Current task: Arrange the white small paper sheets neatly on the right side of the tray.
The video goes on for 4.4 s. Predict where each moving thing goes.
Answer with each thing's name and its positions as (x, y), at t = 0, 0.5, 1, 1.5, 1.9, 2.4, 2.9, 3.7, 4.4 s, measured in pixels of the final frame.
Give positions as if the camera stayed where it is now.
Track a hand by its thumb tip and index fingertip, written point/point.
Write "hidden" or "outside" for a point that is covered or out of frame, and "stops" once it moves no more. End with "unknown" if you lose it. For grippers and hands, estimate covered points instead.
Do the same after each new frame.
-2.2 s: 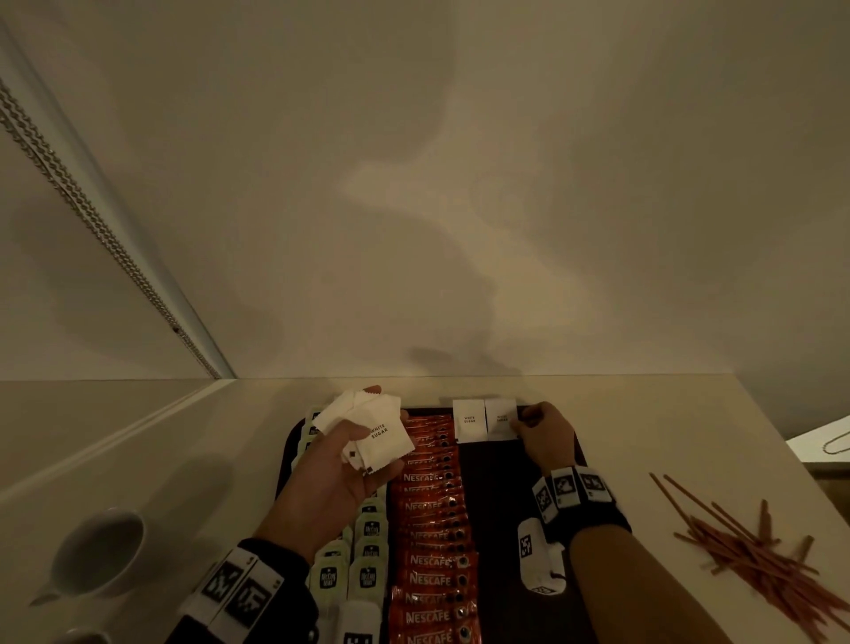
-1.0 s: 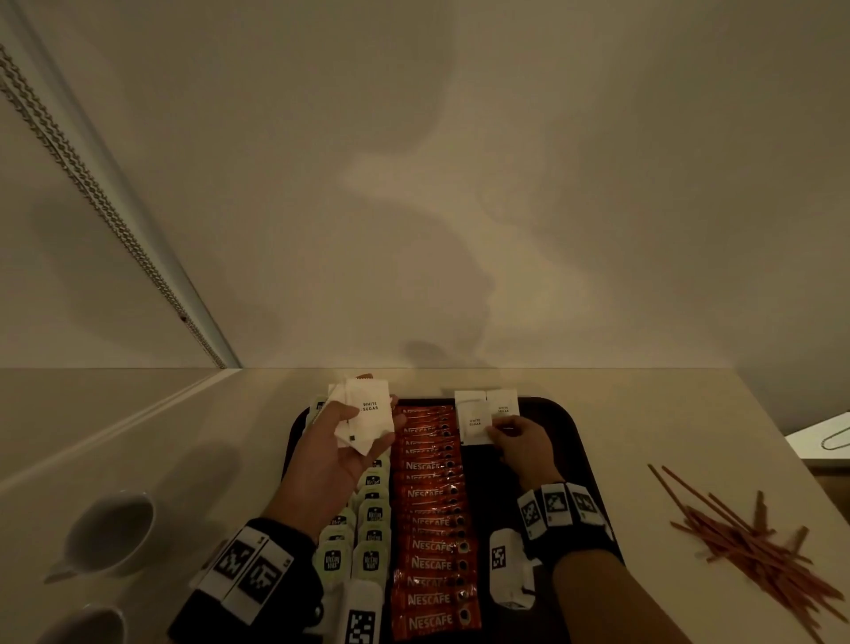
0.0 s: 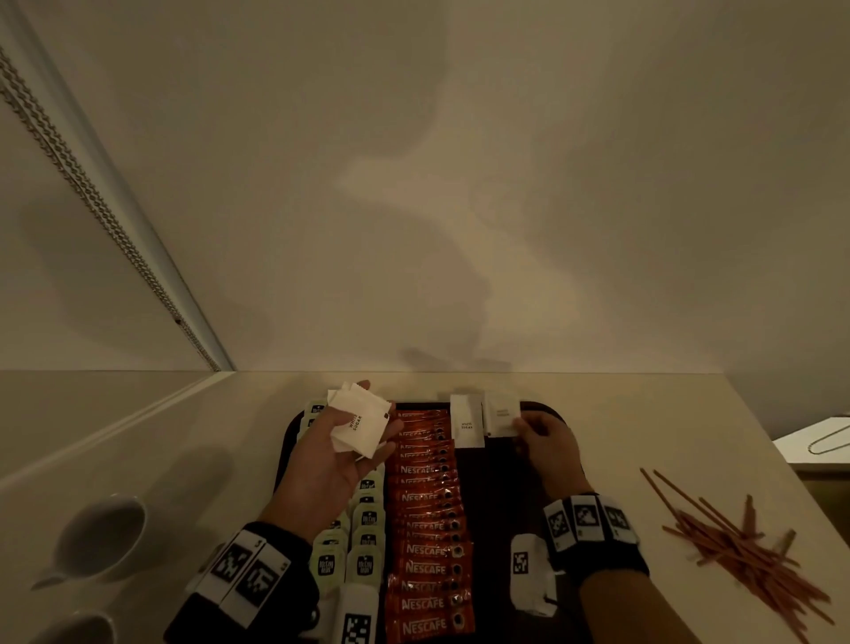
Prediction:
bunch of white sugar packets: (359, 418) (370, 417) (384, 415) (371, 421) (369, 422) (385, 416) (369, 414) (387, 415) (367, 424)
white sugar packet: hidden hidden (411, 419) (484, 430) (471, 433) (469, 435) (469, 435) (469, 435) hidden
white sugar packet: hidden hidden hidden hidden hidden (398, 418) (504, 420) hidden hidden
white sugar packet: hidden hidden hidden hidden hidden hidden hidden (395, 410) (486, 443)
left hand: (354, 410)/(371, 384) (363, 405)/(393, 393) (392, 412)/(398, 400) (365, 414)/(382, 399) (360, 414)/(381, 401) (383, 414)/(392, 403) (370, 408)/(389, 395) (386, 416)/(399, 407) (365, 426)/(374, 407)
right hand: (518, 419)/(513, 419) (516, 428)/(517, 430) (431, 404)/(428, 395) (497, 429)/(496, 426) (484, 434)/(487, 431) (448, 402)/(458, 414) (519, 413)/(520, 412) (481, 403)/(482, 407) (498, 443)/(497, 438)

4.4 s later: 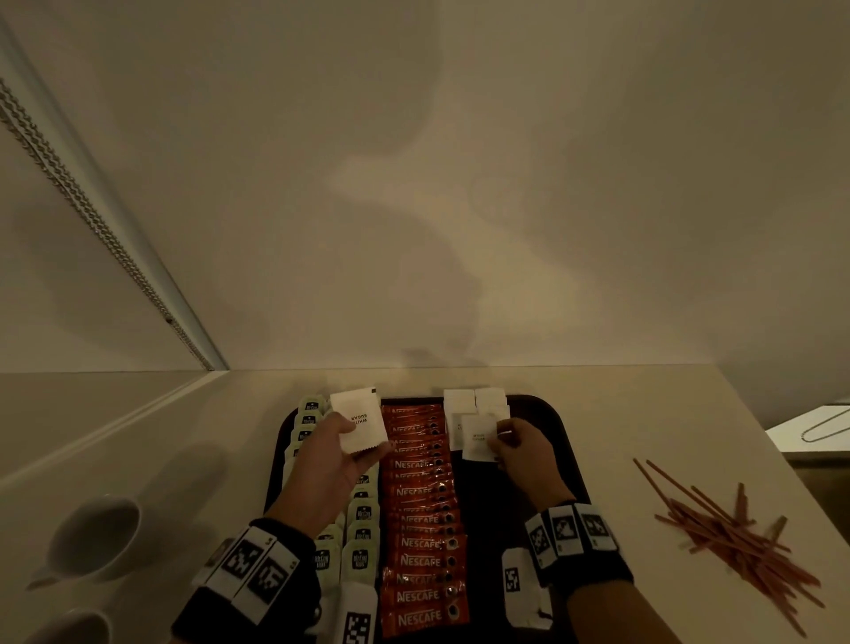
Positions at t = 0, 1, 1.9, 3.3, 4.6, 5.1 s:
bunch of white sugar packets: hidden hidden hidden outside outside (415, 572)
white sugar packet: hidden (408, 428) (499, 437) stops
left hand: (357, 421)/(366, 402) (398, 426)/(395, 409) (291, 500)/(310, 498) outside outside (425, 515)/(470, 536)
right hand: (491, 436)/(490, 432) (420, 408)/(413, 396) (514, 443)/(516, 442) outside outside (372, 620)/(398, 485)

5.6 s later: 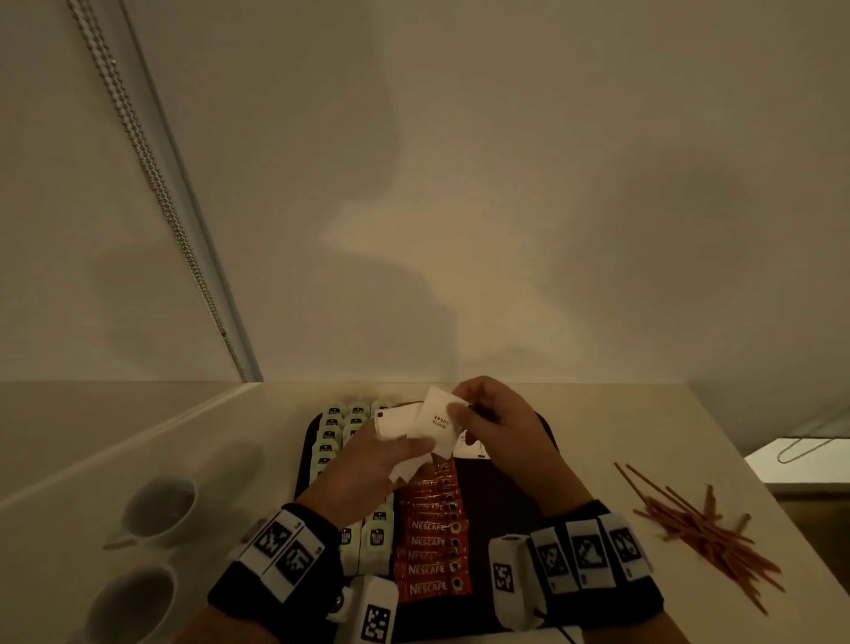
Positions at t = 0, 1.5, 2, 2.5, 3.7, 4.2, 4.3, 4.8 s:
bunch of white sugar packets: (405, 432) (374, 424) (390, 421) (395, 420) (391, 424) (385, 422) (376, 414) (374, 411)
white sugar packet: (440, 422) (467, 446) (467, 445) (467, 444) (467, 444) hidden hidden hidden
white sugar packet: hidden hidden (409, 414) (430, 408) (496, 445) hidden hidden hidden
white sugar packet: hidden hidden hidden hidden hidden (424, 426) (416, 437) (483, 431)
left hand: (434, 441)/(438, 411) (373, 416)/(382, 405) (405, 416)/(404, 407) (420, 418)/(415, 406) (398, 425)/(400, 405) (410, 427)/(407, 406) (406, 423)/(400, 405) (372, 401)/(383, 391)
right hand: (452, 408)/(452, 398) (482, 451)/(486, 456) (414, 422)/(422, 409) (434, 403)/(440, 382) (508, 445)/(516, 446) (433, 412)/(427, 394) (429, 429)/(428, 423) (491, 432)/(489, 429)

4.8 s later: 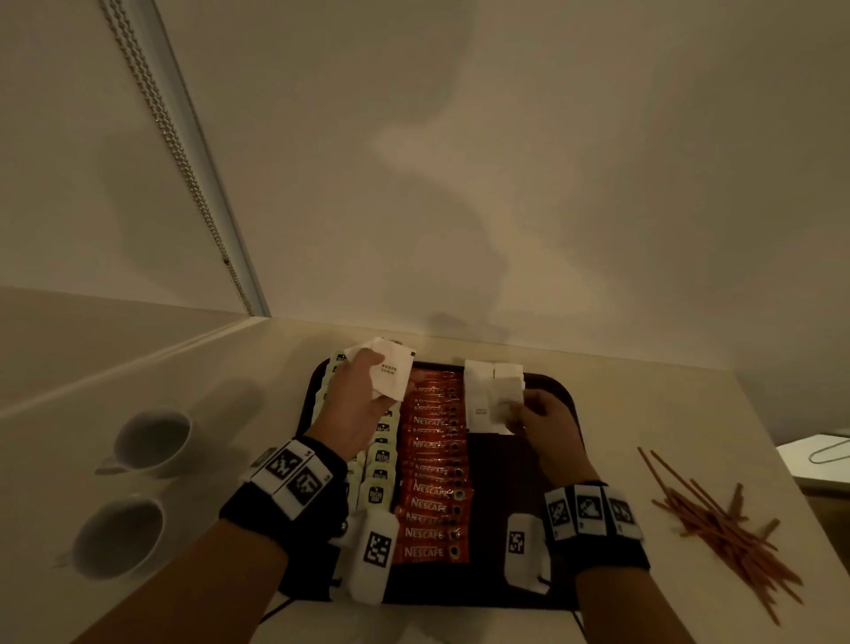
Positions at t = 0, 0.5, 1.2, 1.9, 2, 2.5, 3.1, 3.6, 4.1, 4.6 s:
bunch of white sugar packets: (385, 368) (391, 374) (396, 377) (395, 375) (394, 378) (405, 379) hidden hidden hidden hidden
white sugar packet: (502, 400) (485, 422) (482, 420) (482, 420) (482, 420) (482, 420) hidden hidden hidden hidden
white sugar packet: hidden hidden (435, 384) (523, 414) (520, 423) (513, 422) hidden hidden hidden hidden
white sugar packet: hidden hidden hidden hidden hidden hidden (443, 404) (503, 428) (483, 428) (482, 430)
left hand: (384, 356)/(397, 346) (387, 369)/(392, 358) (428, 394)/(423, 376) (391, 360)/(410, 360) (390, 364)/(410, 360) (398, 373)/(411, 364) (434, 382)/(435, 379) (331, 448)/(348, 449) (161, 610)/(180, 609) outside
right hand: (511, 402)/(508, 398) (490, 424)/(498, 419) (448, 368)/(445, 353) (537, 420)/(536, 419) (534, 430)/(533, 429) (525, 423)/(536, 428) (462, 396)/(459, 391) (516, 427)/(517, 420) (498, 421)/(505, 424) outside

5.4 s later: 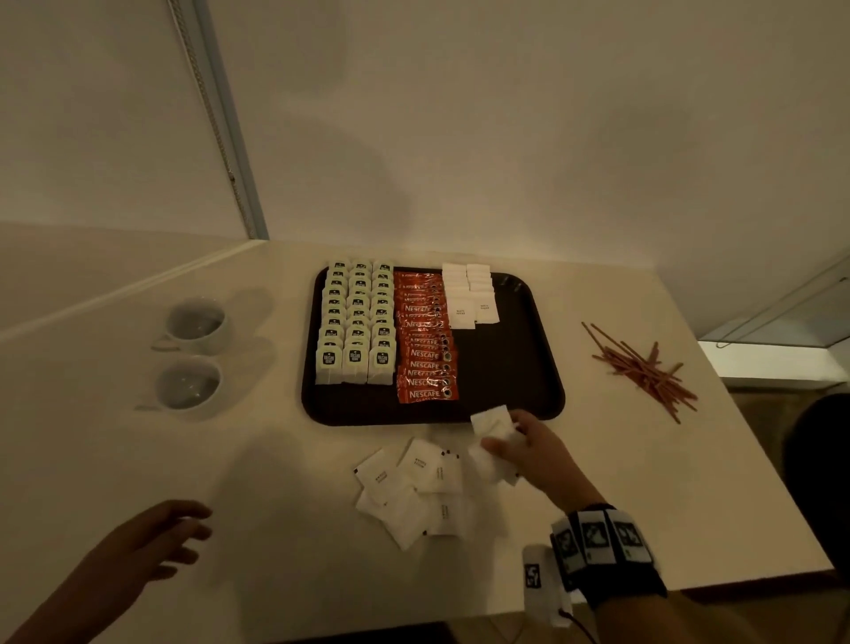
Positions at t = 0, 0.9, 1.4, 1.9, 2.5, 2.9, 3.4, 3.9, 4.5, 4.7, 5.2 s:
bunch of white sugar packets: (495, 442) (425, 269) (401, 253) (387, 256) (386, 263) (399, 258) (388, 254) (380, 261) (387, 260) (380, 252) (391, 254)
white sugar packet: hidden hidden (445, 256) (497, 289) (487, 317) (487, 310) (486, 299) hidden hidden hidden hidden
white sugar packet: hidden hidden hidden hidden hidden (419, 257) (458, 259) (464, 319) (464, 313) stops
white sugar packet: hidden hidden hidden hidden hidden hidden hidden hidden (416, 270) (417, 267) (497, 312)
left hand: (187, 526)/(207, 525) (409, 228)/(439, 249) (427, 265)/(428, 246) (389, 255)/(401, 242) (383, 257)/(402, 248) (406, 251)/(415, 247) (398, 248)/(404, 240) (379, 253)/(394, 247) (403, 259)/(402, 247) (407, 255)/(402, 244) (394, 251)/(390, 236)
right hand: (482, 440)/(492, 423) (419, 271)/(438, 240) (442, 251)/(443, 245) (508, 290)/(501, 286) (497, 318)/(503, 319) (420, 249)/(419, 233) (469, 265)/(466, 263) (475, 322)/(477, 319) (420, 255)/(418, 245) (425, 262)/(427, 260) (507, 317)/(507, 316)

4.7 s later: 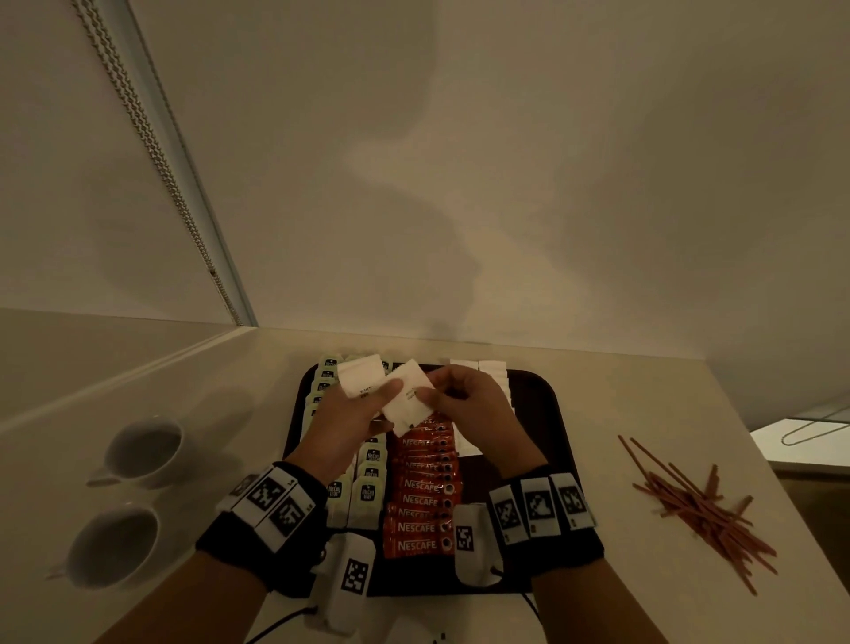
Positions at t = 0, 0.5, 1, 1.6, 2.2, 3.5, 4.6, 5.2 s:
bunch of white sugar packets: (364, 378) (377, 379) (382, 385) (378, 387) (369, 397) (384, 380) hidden hidden
white sugar packet: (409, 396) (512, 426) (500, 431) hidden hidden hidden hidden hidden
white sugar packet: hidden hidden (400, 391) (468, 394) (474, 442) (470, 445) (470, 445) hidden
white sugar packet: hidden hidden hidden hidden hidden hidden (488, 421) (473, 453)
left hand: (396, 382)/(392, 366) (381, 375)/(377, 358) (380, 376)/(379, 363) (380, 376)/(395, 371) (362, 383)/(389, 375) (380, 376)/(398, 365) (358, 403)/(370, 407) (127, 598)/(150, 590)
right hand: (420, 388)/(422, 386) (524, 433)/(525, 432) (512, 436)/(522, 438) (480, 393)/(478, 383) (484, 440)/(489, 438) (525, 440)/(525, 435) (502, 425)/(501, 421) (487, 455)/(493, 457)

